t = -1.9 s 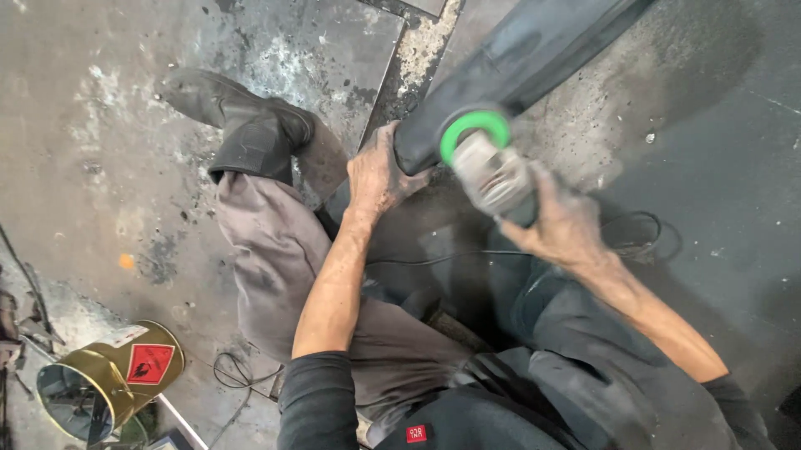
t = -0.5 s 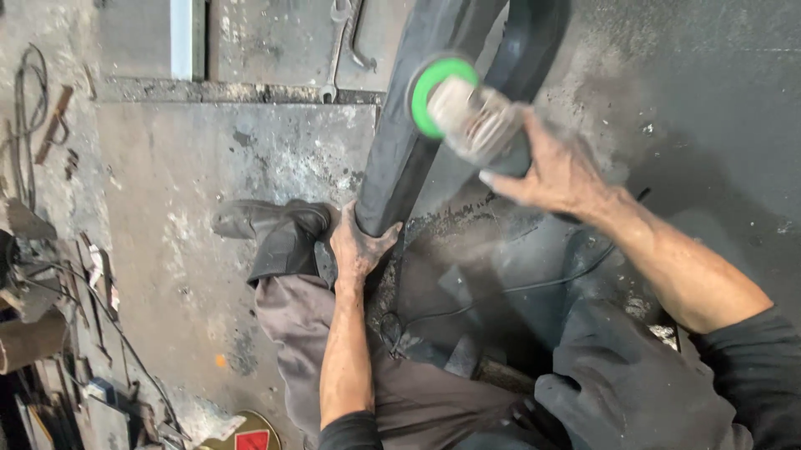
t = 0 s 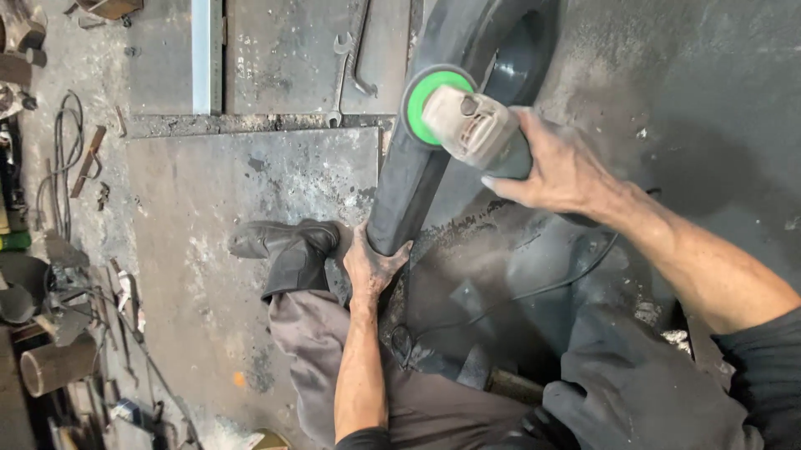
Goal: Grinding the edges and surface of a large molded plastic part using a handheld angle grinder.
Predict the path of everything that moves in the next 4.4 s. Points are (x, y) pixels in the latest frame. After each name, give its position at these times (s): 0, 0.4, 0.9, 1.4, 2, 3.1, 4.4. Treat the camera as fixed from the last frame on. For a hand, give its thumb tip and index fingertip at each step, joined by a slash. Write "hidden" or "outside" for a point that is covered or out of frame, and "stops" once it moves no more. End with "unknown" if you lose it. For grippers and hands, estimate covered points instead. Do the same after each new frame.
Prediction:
angle grinder with green disc: (483, 135) (633, 85) (711, 63) outside (351, 114) (365, 48) outside
large dark gray J-shaped plastic part: (428, 100) (421, 72) (343, 108) (399, 114) (402, 105) stops
left hand: (409, 242)/(370, 217) (423, 180)/(362, 146) (362, 125)/(342, 125) (399, 172)/(381, 162) (343, 116)/(392, 132) (351, 33)/(394, 49) outside
right hand: (492, 172)/(511, 98) (601, 127)/(648, 63) (689, 85)/(698, 69) (493, 11)/outside (344, 116)/(366, 91) (370, 43)/(377, 16) outside

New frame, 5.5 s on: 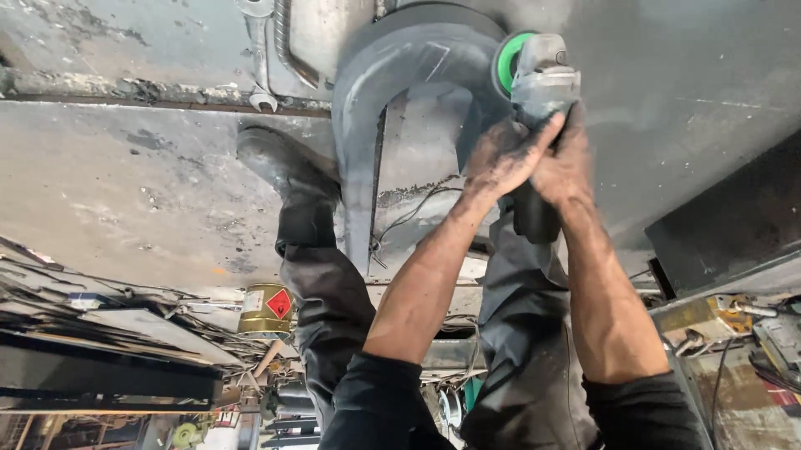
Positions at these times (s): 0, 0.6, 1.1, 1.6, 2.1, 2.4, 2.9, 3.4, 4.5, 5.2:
angle grinder with green disc: (543, 112) (527, 112) (422, 95) (443, 70) (499, 72) (421, 65) (403, 89) (422, 90) (536, 72) (560, 91)
left hand: (555, 118)/(541, 117) (543, 123)/(520, 129) (431, 103)/(426, 102) (455, 87)/(456, 86) (505, 81)/(503, 88) (427, 87)/(433, 74) (422, 108)/(431, 97) (436, 114)/(444, 108) (536, 57)/(531, 52) (570, 75)/(540, 92)
right hand: (514, 125)/(566, 96) (515, 133)/(550, 105) (423, 131)/(466, 65) (445, 102)/(486, 57) (490, 98)/(534, 73) (422, 117)/(456, 55) (423, 138)/(461, 67) (432, 125)/(471, 74) (518, 99)/(570, 62) (539, 95)/(577, 71)

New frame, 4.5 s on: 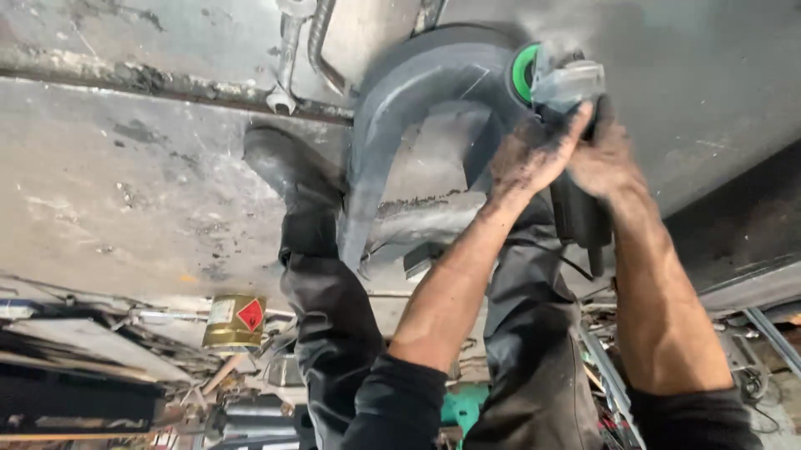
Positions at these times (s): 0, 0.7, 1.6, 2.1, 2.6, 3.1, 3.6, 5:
angle grinder with green disc: (571, 112) (585, 131) (446, 97) (413, 106) (414, 112) (428, 108) (466, 99) (454, 105)
left hand: (584, 101)/(566, 94) (602, 118)/(563, 129) (437, 110)/(457, 107) (402, 127)/(436, 123) (416, 151)/(426, 121) (422, 138)/(444, 122) (465, 126)/(479, 109) (447, 115)/(464, 112)
right hand: (551, 135)/(596, 105) (569, 133)/(597, 113) (425, 135)/(470, 56) (415, 147)/(395, 113) (416, 166)/(425, 112) (416, 154)/(439, 115) (452, 141)/(477, 85) (459, 149)/(486, 83)

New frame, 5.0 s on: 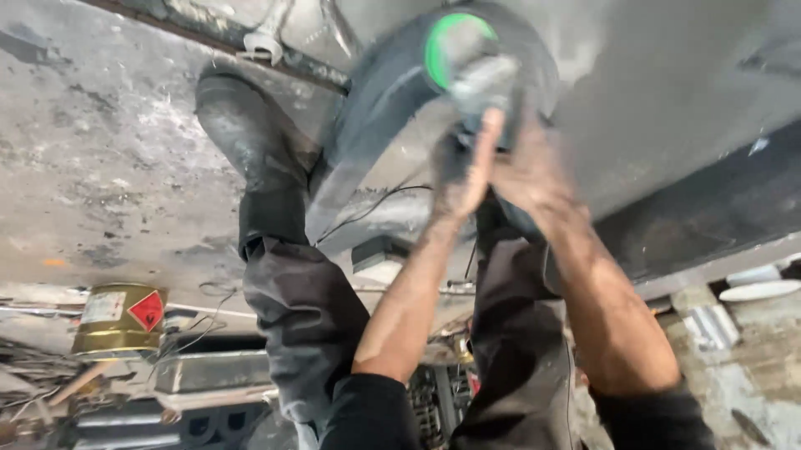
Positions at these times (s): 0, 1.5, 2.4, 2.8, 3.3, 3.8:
angle grinder with green disc: (488, 100) (562, 115) (517, 97) (523, 84) (510, 83) (428, 120)
left hand: (493, 111)/(496, 110) (588, 163)/(568, 136) (531, 111)/(510, 127) (526, 88)/(513, 91) (504, 112)/(512, 69) (425, 154)/(440, 130)
right hand: (482, 148)/(521, 83) (554, 132)/(569, 108) (505, 140)/(556, 72) (501, 120)/(565, 57) (506, 115)/(551, 49) (424, 143)/(448, 83)

